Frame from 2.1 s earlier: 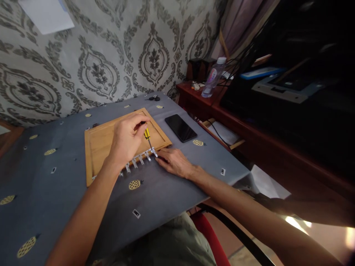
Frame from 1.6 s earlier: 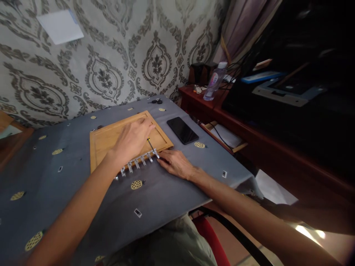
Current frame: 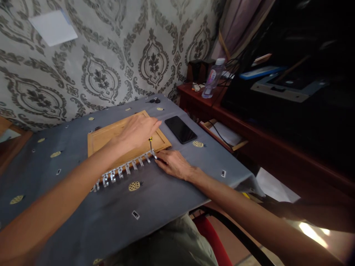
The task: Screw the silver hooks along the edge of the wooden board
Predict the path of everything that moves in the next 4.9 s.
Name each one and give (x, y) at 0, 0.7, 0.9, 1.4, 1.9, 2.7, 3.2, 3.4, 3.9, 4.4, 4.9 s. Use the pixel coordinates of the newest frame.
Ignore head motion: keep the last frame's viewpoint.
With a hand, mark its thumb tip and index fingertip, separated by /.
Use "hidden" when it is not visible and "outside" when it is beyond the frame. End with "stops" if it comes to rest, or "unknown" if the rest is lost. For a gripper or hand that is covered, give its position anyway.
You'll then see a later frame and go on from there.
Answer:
yellow and black screwdriver: (150, 139) (150, 141) (150, 141) (149, 140) (147, 140) (147, 145) (146, 140) (147, 140) (148, 145) (147, 140) (148, 147)

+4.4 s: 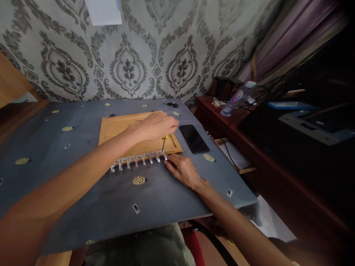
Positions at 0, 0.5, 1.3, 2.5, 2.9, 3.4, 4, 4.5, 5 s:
yellow and black screwdriver: (165, 139) (164, 146) (164, 139) (165, 144) (166, 140) (166, 140) (165, 140) (165, 140) (164, 146)
left hand: (173, 126)/(169, 132) (175, 131)/(168, 131) (173, 129)/(167, 128) (175, 131)/(169, 131) (174, 131)/(171, 136) (177, 133)/(172, 136) (170, 127)/(167, 131) (174, 129)/(170, 134) (171, 133)/(168, 135)

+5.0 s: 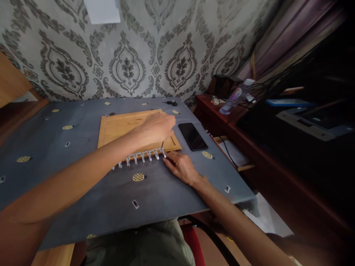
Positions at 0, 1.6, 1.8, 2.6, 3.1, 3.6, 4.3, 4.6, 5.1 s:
left hand: (169, 130)/(166, 133) (164, 133)/(163, 134) (166, 134)/(167, 137) (178, 104)/(180, 118) (185, 102)/(183, 122) unknown

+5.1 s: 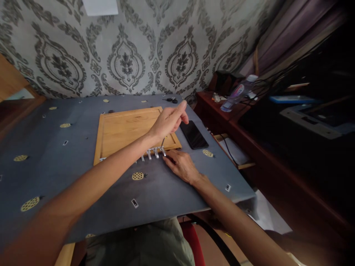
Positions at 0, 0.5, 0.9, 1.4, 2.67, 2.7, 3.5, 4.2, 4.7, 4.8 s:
left hand: (185, 101)/(184, 123) (180, 106)/(182, 117) (180, 108)/(182, 117) (182, 113)/(183, 117) (185, 109)/(187, 120) (184, 107)/(186, 120) (180, 106)/(182, 118) (179, 105)/(182, 117) (175, 105)/(177, 115) (177, 107)/(179, 116)

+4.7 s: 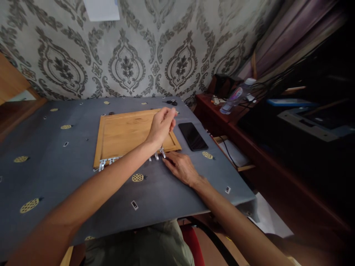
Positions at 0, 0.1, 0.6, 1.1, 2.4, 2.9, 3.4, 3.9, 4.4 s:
left hand: (176, 108)/(177, 117) (177, 109)/(179, 118) (178, 102)/(180, 120) (178, 105)/(180, 120) (181, 113)/(182, 120) (178, 103)/(181, 119) (179, 111)/(181, 119) (179, 105)/(182, 120) (181, 112)/(182, 119)

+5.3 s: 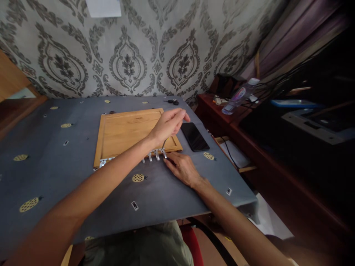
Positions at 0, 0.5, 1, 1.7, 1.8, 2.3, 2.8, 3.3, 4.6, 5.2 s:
left hand: (185, 110)/(186, 121) (184, 106)/(184, 120) (186, 106)/(183, 121) (191, 114)/(192, 125) (185, 113)/(189, 119) (186, 104)/(185, 120) (191, 110)/(188, 125) (181, 126)/(171, 126) (171, 129)/(172, 131) (170, 128)/(171, 130)

